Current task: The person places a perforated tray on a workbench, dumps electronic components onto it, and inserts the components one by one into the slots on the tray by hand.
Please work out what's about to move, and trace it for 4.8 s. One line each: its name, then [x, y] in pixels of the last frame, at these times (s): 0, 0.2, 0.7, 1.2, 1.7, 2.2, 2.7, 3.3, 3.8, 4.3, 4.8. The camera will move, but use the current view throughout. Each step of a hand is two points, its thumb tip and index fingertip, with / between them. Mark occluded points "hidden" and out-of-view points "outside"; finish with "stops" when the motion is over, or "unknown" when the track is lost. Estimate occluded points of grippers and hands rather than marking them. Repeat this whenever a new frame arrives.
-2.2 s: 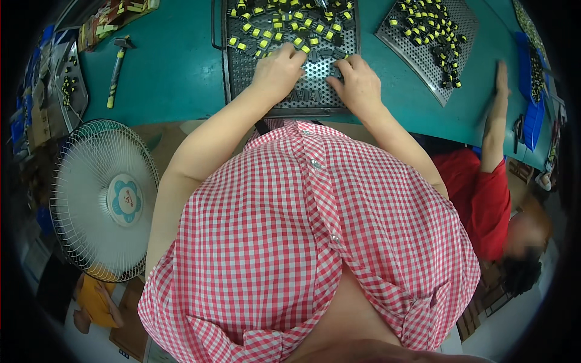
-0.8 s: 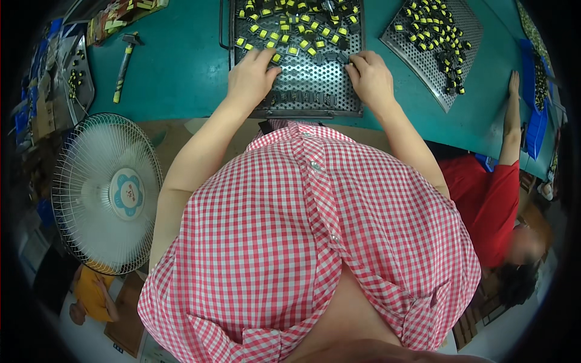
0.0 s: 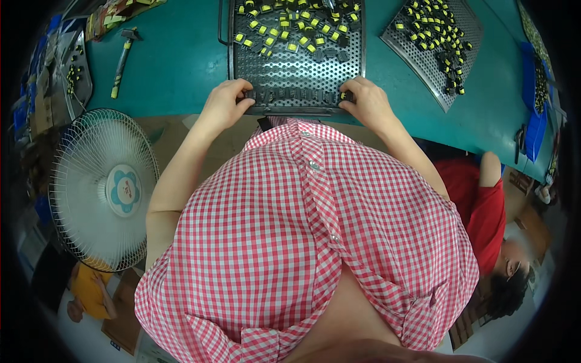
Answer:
black and yellow component: [248, 94] [252, 95] [260, 95] hidden hidden hidden hidden hidden hidden hidden hidden
black and yellow component: [345, 95] [341, 95] [332, 90] hidden hidden hidden hidden hidden hidden hidden hidden
row of black components: [298, 94] [298, 94] [295, 94] [292, 93] [291, 93] [294, 92] [293, 97] [294, 99] [289, 100] [287, 99] [274, 100]
left hand: [250, 100]/[249, 87] [254, 104]/[251, 90] [265, 102]/[268, 87] [264, 93]/[268, 79] [293, 69]/[305, 78] [294, 59]/[310, 77] [305, 75]/[317, 91] [305, 90]/[320, 87] [289, 69]/[307, 81] [286, 70]/[303, 84] [270, 69]/[288, 82]
right hand: [345, 104]/[344, 90] [341, 106]/[341, 91] [325, 94]/[315, 79] [324, 91]/[305, 80] [335, 96]/[314, 84] [344, 105]/[326, 88] [342, 105]/[327, 94] [342, 105]/[326, 95] [341, 107]/[324, 95] [335, 105]/[320, 93] [319, 104]/[305, 92]

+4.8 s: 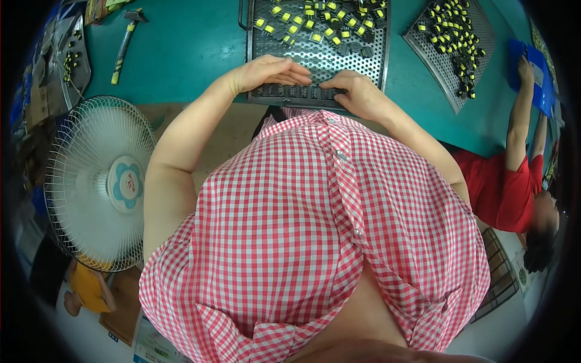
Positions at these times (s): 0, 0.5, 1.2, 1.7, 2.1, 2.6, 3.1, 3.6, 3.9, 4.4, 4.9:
row of black components: [298, 92] [299, 91] [297, 91] [300, 91] [302, 91] [306, 92] [309, 92] [324, 92] [328, 93] stops
left hand: [292, 58]/[308, 73] [267, 96]/[277, 74] [256, 99]/[265, 73] [256, 97]/[267, 75] [265, 101]/[276, 75] [278, 99]/[281, 85] [278, 97]/[283, 81] [309, 90]/[315, 75] [318, 94]/[324, 83] [312, 92]/[317, 84] [317, 94]/[319, 84]
right hand: [338, 97]/[324, 84] [329, 93]/[322, 79] [329, 95]/[323, 84] [334, 95]/[327, 84] [334, 95]/[328, 82] [336, 97]/[331, 85] [337, 96]/[332, 84] [344, 98]/[340, 83] stops

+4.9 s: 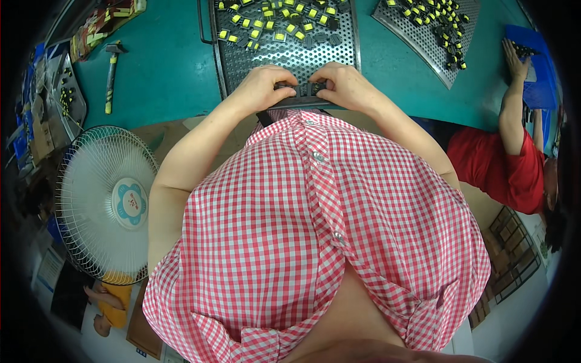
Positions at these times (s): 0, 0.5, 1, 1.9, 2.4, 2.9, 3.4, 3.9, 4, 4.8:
black and yellow component: hidden hidden hidden [313, 43] [336, 70] [334, 82] [332, 88] stops
black and yellow component: hidden hidden [333, 40] [335, 42] [348, 78] [345, 85] [342, 88] stops
left hand: [293, 92]/[294, 82] [299, 92]/[300, 81] [308, 91]/[307, 83] [316, 61]/[313, 49] [328, 74]/[339, 65] [328, 84]/[338, 76] [325, 89]/[332, 77] [325, 79]/[327, 63] [316, 60]/[313, 42] [305, 68]/[299, 44]
right hand: [322, 93]/[315, 80] [327, 91]/[320, 81] [326, 91]/[321, 82] [336, 48]/[335, 34] [349, 84]/[344, 69] [347, 92]/[345, 78] [346, 93]/[341, 80] [346, 76]/[342, 63] [343, 55]/[341, 40] [321, 63]/[319, 46]

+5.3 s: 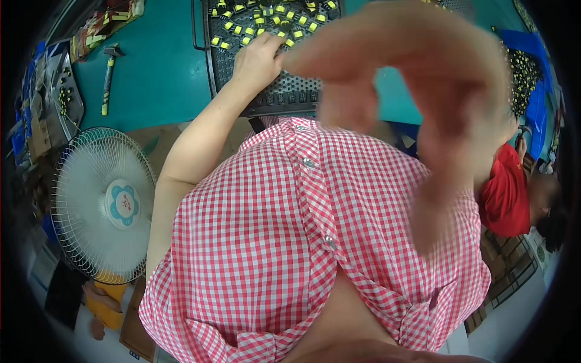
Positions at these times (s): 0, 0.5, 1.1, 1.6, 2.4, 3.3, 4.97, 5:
left hand: [288, 54]/[284, 39] [287, 62]/[283, 50] outside outside [263, 43]/[264, 28] [280, 76]/[290, 62] [278, 81]/[270, 66] [278, 81]/[270, 66]
right hand: [340, 138]/[289, 33] outside outside unknown

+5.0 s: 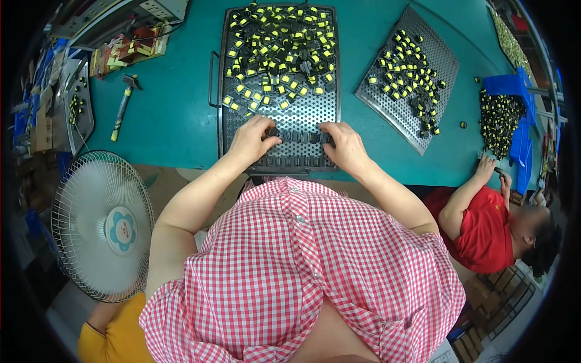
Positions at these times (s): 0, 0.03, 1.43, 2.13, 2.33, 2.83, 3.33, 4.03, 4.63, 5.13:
black and yellow component: hidden hidden hidden hidden hidden [323, 137] [331, 155] [327, 159] stops
left hand: [277, 142]/[272, 127] [278, 142]/[273, 127] [295, 147]/[297, 122] [276, 143]/[282, 125] [279, 142]/[286, 125] [290, 142]/[292, 123] [289, 136]/[289, 120] [278, 129]/[278, 115] [274, 139]/[281, 125] [279, 141]/[287, 128]
right hand: [330, 144]/[324, 127] [330, 144]/[324, 127] [317, 145]/[313, 129] [312, 140]/[299, 128] [311, 140]/[298, 129] [326, 145]/[320, 130] [337, 160]/[332, 149] [332, 167]/[328, 155] [318, 141]/[313, 126] [306, 141]/[298, 129]

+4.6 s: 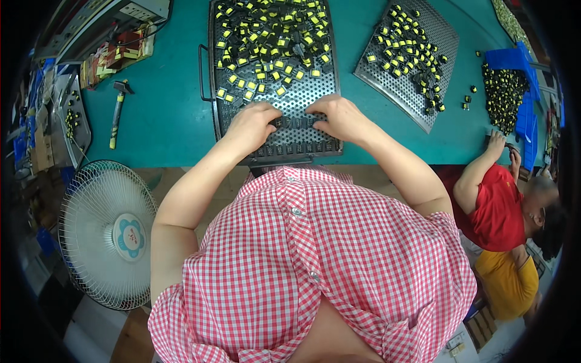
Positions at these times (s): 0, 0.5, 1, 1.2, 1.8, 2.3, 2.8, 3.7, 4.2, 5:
row of black components: [296, 122] [292, 123] [307, 132] [310, 134] [311, 136] [312, 137] [325, 144] stops
left hand: [273, 128]/[279, 112] [278, 129]/[286, 114] [295, 136]/[303, 122] [297, 138]/[305, 124] [298, 141]/[304, 127] [299, 140]/[305, 127] [323, 134]/[322, 124] [324, 136]/[322, 129] stops
right hand: [319, 125]/[312, 111] [307, 126]/[297, 115] [323, 133]/[314, 123] [326, 134]/[317, 125] [326, 135]/[317, 127] [327, 136]/[319, 128] [340, 132]/[334, 125] stops

